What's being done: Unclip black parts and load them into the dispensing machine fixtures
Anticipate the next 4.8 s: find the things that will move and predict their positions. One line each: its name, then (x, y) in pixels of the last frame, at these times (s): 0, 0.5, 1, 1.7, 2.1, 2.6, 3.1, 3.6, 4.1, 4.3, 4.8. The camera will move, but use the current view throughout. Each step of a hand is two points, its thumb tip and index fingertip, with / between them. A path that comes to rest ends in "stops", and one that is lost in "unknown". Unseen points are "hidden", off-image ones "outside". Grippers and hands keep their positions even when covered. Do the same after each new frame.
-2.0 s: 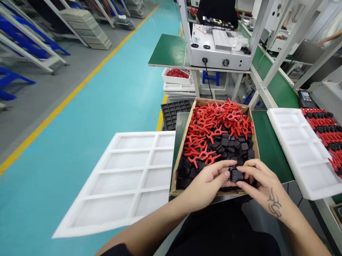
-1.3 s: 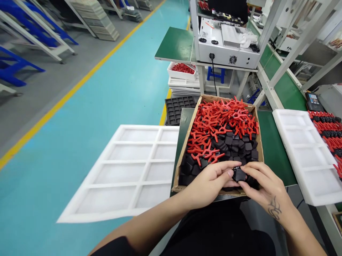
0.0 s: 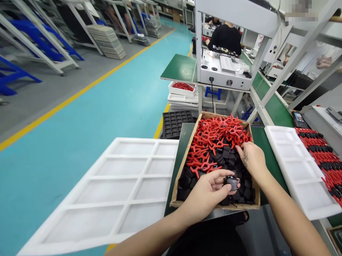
round black watch case: (231, 183) (230, 179) (230, 179) (233, 181) (234, 184) (234, 190) (248, 181) (253, 182) (248, 185) stops
black square pad: (232, 185) (231, 181) (231, 181) (233, 184) (235, 187) (235, 193) (249, 183) (255, 184) (249, 186) stops
red spring clip: hidden (231, 151) (242, 151) (246, 188) (244, 192) (246, 198) (258, 186) (263, 188) (257, 191) stops
red spring clip: hidden hidden hidden hidden hidden hidden (223, 146) (232, 169) (237, 180) (238, 181) (241, 183)
left hand: (239, 186)/(235, 176) (237, 182)/(234, 173) (236, 181)/(233, 172) (237, 186)/(238, 176) (240, 189)/(240, 180) (239, 195)/(242, 184) (215, 150)/(216, 156) (232, 166)/(226, 162) (237, 175)/(230, 167) (238, 176)/(230, 169) (241, 178)/(232, 170)
right hand: (237, 146)/(240, 153) (233, 155)/(236, 158) (244, 157)/(245, 160) (250, 192)/(245, 188) (247, 195)/(242, 191) (247, 200)/(243, 195) (262, 188)/(256, 185) (268, 190)/(260, 186) (262, 193)/(256, 190) stops

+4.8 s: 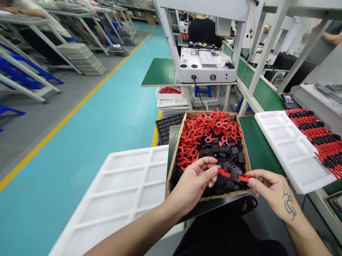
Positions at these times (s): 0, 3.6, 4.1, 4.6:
left hand: (221, 168)/(217, 162) outside outside unknown
right hand: (248, 179)/(244, 177) outside unknown

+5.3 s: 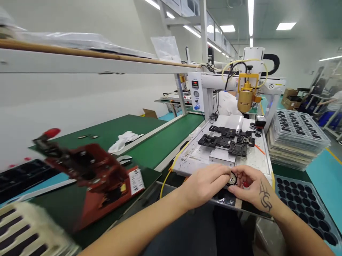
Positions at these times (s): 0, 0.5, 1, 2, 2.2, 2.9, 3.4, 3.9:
round black watch case: (232, 178) (280, 151) (275, 144) (246, 138) (246, 139) (234, 139) stops
round black watch case: hidden (246, 138) (248, 137) (203, 165) (206, 176) (216, 207) (214, 217) (216, 212)
left hand: (228, 183)/(232, 184) (247, 143)/(244, 137) (253, 136)/(250, 134) (201, 173)/(206, 163) (204, 185)/(207, 173) (217, 218)/(221, 208) (214, 227)/(219, 216) (217, 223)/(221, 211)
right hand: (228, 189)/(228, 175) (272, 160)/(273, 152) (269, 148)/(270, 145) (245, 140)/(245, 141) (247, 137)/(247, 138) (237, 209)/(234, 211) (223, 208)/(219, 204) (232, 231)/(229, 233)

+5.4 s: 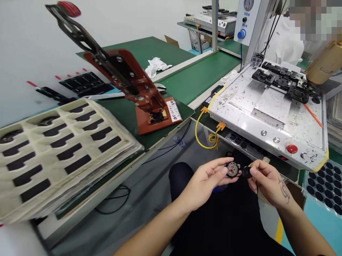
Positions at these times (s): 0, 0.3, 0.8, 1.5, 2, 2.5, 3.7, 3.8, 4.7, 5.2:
round black watch case: (232, 169) (232, 170) (233, 171) (234, 170) (229, 169) (220, 167) outside outside hidden hidden
round black glass cover: (246, 172) (243, 170) (233, 171) (234, 169) (229, 168) (220, 165) outside outside hidden hidden
left hand: (229, 169)/(233, 160) (229, 168)/(235, 160) (233, 171)/(237, 161) (236, 174)/(238, 162) (228, 175)/(230, 155) (219, 172)/(218, 168) outside outside unknown
right hand: (250, 169)/(252, 176) (247, 167)/(248, 174) (238, 169)/(240, 176) (238, 169)/(240, 176) (232, 172)/(229, 168) (221, 167)/(220, 163) outside outside unknown

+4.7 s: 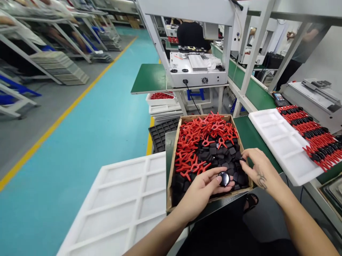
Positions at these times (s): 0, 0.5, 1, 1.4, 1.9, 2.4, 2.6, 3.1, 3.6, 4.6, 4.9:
black square pad: (243, 159) (224, 178) (223, 179) (223, 177) (221, 179) (219, 181) (219, 182) (218, 180) (220, 179) (223, 181) (223, 183)
red spring clip: hidden hidden hidden hidden hidden hidden (219, 127) (223, 142) (242, 177) (235, 180) (233, 183)
left hand: (226, 175)/(227, 169) (221, 175)/(226, 169) (221, 176)/(226, 168) (220, 175)/(225, 168) (227, 181)/(226, 171) (223, 180)/(224, 171) (223, 182)/(224, 172) (222, 181)/(223, 171) (223, 180)/(224, 171) (224, 182)/(227, 172) (226, 184)/(229, 174)
right hand: (243, 161)/(242, 163) (233, 183)/(221, 178) (230, 183)/(221, 176) (230, 183)/(220, 175) (229, 187)/(220, 179) (227, 133)/(227, 133) (219, 129)/(219, 127) (228, 144)/(231, 147) (247, 182)/(243, 177) (240, 182)/(235, 180) (238, 184)/(233, 182)

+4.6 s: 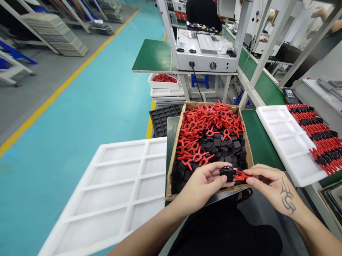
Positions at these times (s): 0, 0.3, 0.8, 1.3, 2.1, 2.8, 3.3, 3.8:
round black watch case: (227, 174) (228, 175) (228, 175) (228, 177) (253, 166) (243, 160) (250, 172) (248, 178)
black square pad: (228, 176) (228, 177) (229, 177) (229, 179) (254, 168) (245, 161) (251, 174) (249, 179)
red spring clip: (241, 176) (239, 179) (239, 178) (240, 181) (264, 173) (256, 168) (262, 177) (257, 179)
red spring clip: hidden hidden hidden hidden (198, 133) (245, 178) (233, 174) (235, 178)
left hand: (231, 177)/(232, 166) (233, 179)/(235, 168) (233, 178)/(235, 168) (233, 184)/(235, 172) (201, 129)/(200, 131) (242, 175)/(248, 173) (230, 173)/(230, 175) (231, 176)/(231, 177)
right hand: (247, 179)/(241, 175) (244, 181)/(239, 177) (243, 181)/(238, 177) (243, 183)/(239, 180) (272, 177)/(264, 170) (263, 170)/(253, 166) (272, 177)/(263, 173) (265, 178)/(257, 176)

